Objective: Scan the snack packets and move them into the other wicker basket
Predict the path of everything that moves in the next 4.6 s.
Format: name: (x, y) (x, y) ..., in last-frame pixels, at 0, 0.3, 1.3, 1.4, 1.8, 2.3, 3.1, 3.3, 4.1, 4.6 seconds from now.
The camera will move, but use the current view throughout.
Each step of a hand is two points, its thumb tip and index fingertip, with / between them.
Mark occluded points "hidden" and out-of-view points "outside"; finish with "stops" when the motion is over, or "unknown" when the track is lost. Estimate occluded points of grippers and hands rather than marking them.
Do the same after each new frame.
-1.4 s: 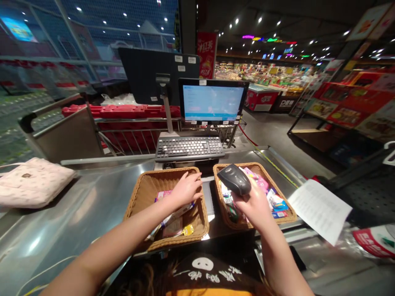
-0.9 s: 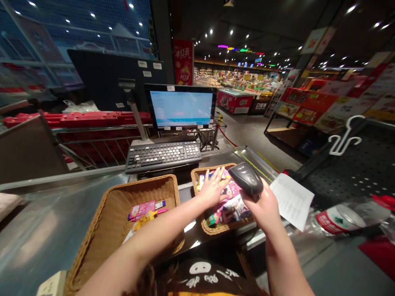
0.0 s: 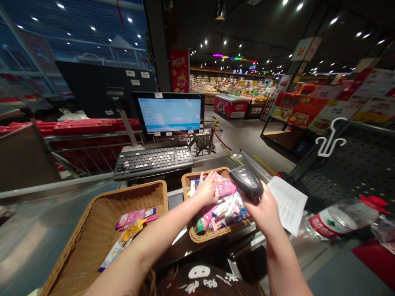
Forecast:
black handheld barcode scanner: (246, 181) (244, 182) (188, 178) (185, 179) (179, 181) (170, 184) (154, 188) (153, 191) (159, 201) (204, 180)
flat pink snack packet: (225, 187) (216, 176) (146, 159) (143, 160) (137, 161) (131, 170) (123, 210) (128, 221) (127, 220) (131, 217)
left hand: (218, 198)/(216, 188) (208, 184)/(208, 173) (139, 173)/(138, 153) (136, 174)/(135, 154) (128, 175)/(126, 156) (120, 185)/(118, 166) (112, 223)/(116, 204) (117, 234)/(123, 214) (129, 248)/(140, 228) (189, 202)/(185, 192)
right hand: (242, 193)/(244, 182) (239, 193)/(242, 181) (188, 192)/(188, 174) (184, 193)/(184, 175) (178, 196)/(178, 179) (169, 199)/(170, 181) (155, 203)/(154, 186) (154, 204)/(152, 189) (165, 213)/(158, 206) (204, 194)/(203, 182)

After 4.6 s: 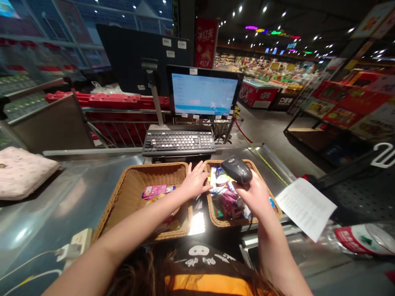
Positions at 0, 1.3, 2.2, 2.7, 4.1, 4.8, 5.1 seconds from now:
black handheld barcode scanner: (236, 169) (254, 167) (256, 166) (257, 166) (258, 157) (251, 155) (254, 153)
left hand: (212, 188)/(208, 177) (226, 186)/(220, 178) (227, 188)/(222, 180) (226, 181)/(224, 172) (189, 147)/(187, 139) (219, 173)/(214, 167) (221, 170)/(218, 169)
right hand: (235, 183)/(234, 172) (254, 180)/(252, 173) (255, 179)/(254, 172) (255, 178)/(254, 170) (246, 169)/(252, 155) (245, 166)/(248, 161) (249, 164)/(251, 157)

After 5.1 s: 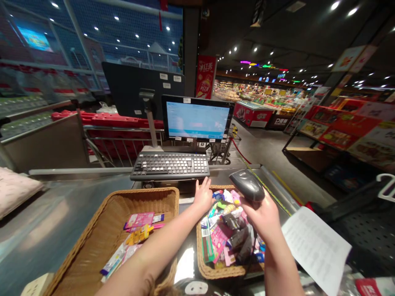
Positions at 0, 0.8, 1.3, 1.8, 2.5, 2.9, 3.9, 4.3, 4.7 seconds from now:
black handheld barcode scanner: (248, 185) (249, 189) (230, 206) (200, 214) (165, 221) (160, 225) (219, 210) (245, 209) (252, 202)
blue and red snack packet: (218, 197) (209, 176) (190, 171) (167, 173) (139, 183) (135, 191) (144, 227) (146, 239) (146, 239)
left hand: (215, 198)/(212, 196) (202, 180)/(202, 179) (180, 176)/(182, 174) (157, 178)/(160, 176) (131, 187)/(133, 185) (127, 196)/(129, 194) (166, 224)/(169, 217) (210, 217)/(204, 209) (211, 209)/(209, 204)
right hand: (242, 199)/(245, 189) (242, 201)/(245, 189) (228, 224)/(230, 198) (202, 234)/(200, 206) (169, 241)/(163, 214) (163, 246)/(160, 216) (212, 228)/(214, 210) (239, 225)/(241, 211) (249, 218)/(248, 202)

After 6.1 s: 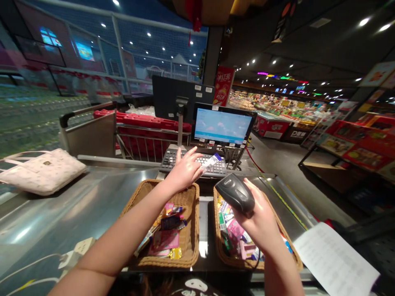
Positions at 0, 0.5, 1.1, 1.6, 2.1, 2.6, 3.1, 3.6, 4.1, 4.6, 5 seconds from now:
black handheld barcode scanner: (235, 193) (225, 192) (207, 193) (204, 197) (213, 205) (267, 203) (274, 201) (266, 196) (234, 184) (212, 197) (205, 199)
white stick packet with blue end: (210, 162) (199, 163) (176, 191) (166, 215) (156, 241) stops
flat pink snack packet: hidden hidden hidden hidden hidden hidden hidden (231, 189) (208, 171) (193, 166) (186, 168)
left hand: (202, 169)/(198, 174) (191, 170)/(189, 175) (172, 194)/(170, 198) unknown
right hand: (239, 208)/(235, 189) (229, 208)/(223, 191) (210, 209)/(206, 194) (207, 212)/(203, 195) (217, 220)/(212, 202) (265, 216)/(264, 205) (271, 215)/(269, 204) (264, 210)/(264, 199) (233, 198)/(235, 182) (216, 211)/(210, 195) (209, 214)/(202, 199)

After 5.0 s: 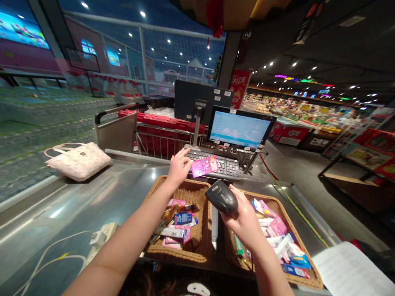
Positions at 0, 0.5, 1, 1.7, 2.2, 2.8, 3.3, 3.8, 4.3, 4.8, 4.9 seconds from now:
black handheld barcode scanner: (222, 197) (215, 193) (204, 194) (201, 197) (268, 203) (317, 214) (308, 208) (300, 204) (263, 195) (245, 194) (244, 193)
flat pink snack packet: (204, 166) (190, 175) (170, 200) (186, 225) stops
white stick packet with blue end: hidden hidden hidden hidden hidden hidden (270, 209) (261, 193) (242, 169) (230, 165) (227, 165)
left hand: (191, 161)/(192, 167) (182, 169)/(182, 175) (168, 190)/(168, 197) (169, 209)/(170, 206) (228, 205)/(228, 199) (268, 218)/(267, 219) (268, 220)/(266, 218) (248, 198)/(246, 198) (230, 176)/(230, 176) (218, 172)/(219, 172) (216, 172)/(217, 172)
right hand: (226, 212)/(219, 197) (217, 206)/(214, 193) (206, 207)/(203, 194) (202, 209)/(201, 198) (264, 215)/(265, 204) (309, 222)/(311, 216) (304, 218)/(304, 211) (295, 214)/(296, 207) (264, 208)/(264, 193) (249, 208)/(245, 193) (246, 207)/(243, 193)

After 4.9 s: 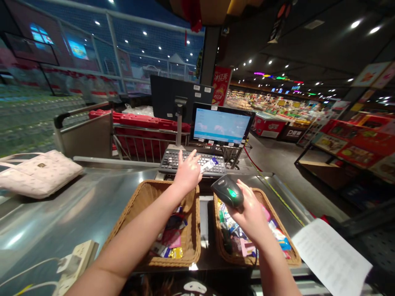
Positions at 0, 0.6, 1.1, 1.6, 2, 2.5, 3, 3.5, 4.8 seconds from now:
black handheld barcode scanner: (228, 192) (215, 195) (200, 202) (202, 207) (232, 206) (288, 210) (293, 208) (286, 201) (219, 185)
white stick packet with blue end: (209, 164) (187, 185) (168, 221) (160, 233) stops
flat pink snack packet: hidden hidden hidden hidden hidden (265, 214) (265, 212) (251, 191) (194, 174)
left hand: (200, 172)/(201, 172) (179, 192)/(180, 192) (162, 221)/(164, 220) (157, 230)/(161, 228) (206, 206)/(207, 203) (258, 211)/(260, 207) (259, 211)/(260, 213) (240, 186)/(241, 192) (183, 173)/(184, 178)
right hand: (231, 205)/(227, 191) (217, 208)/(213, 196) (203, 215)/(199, 204) (206, 221)/(201, 210) (234, 221)/(231, 205) (284, 222)/(286, 209) (290, 219)/(290, 210) (281, 210)/(285, 198) (221, 197)/(219, 184)

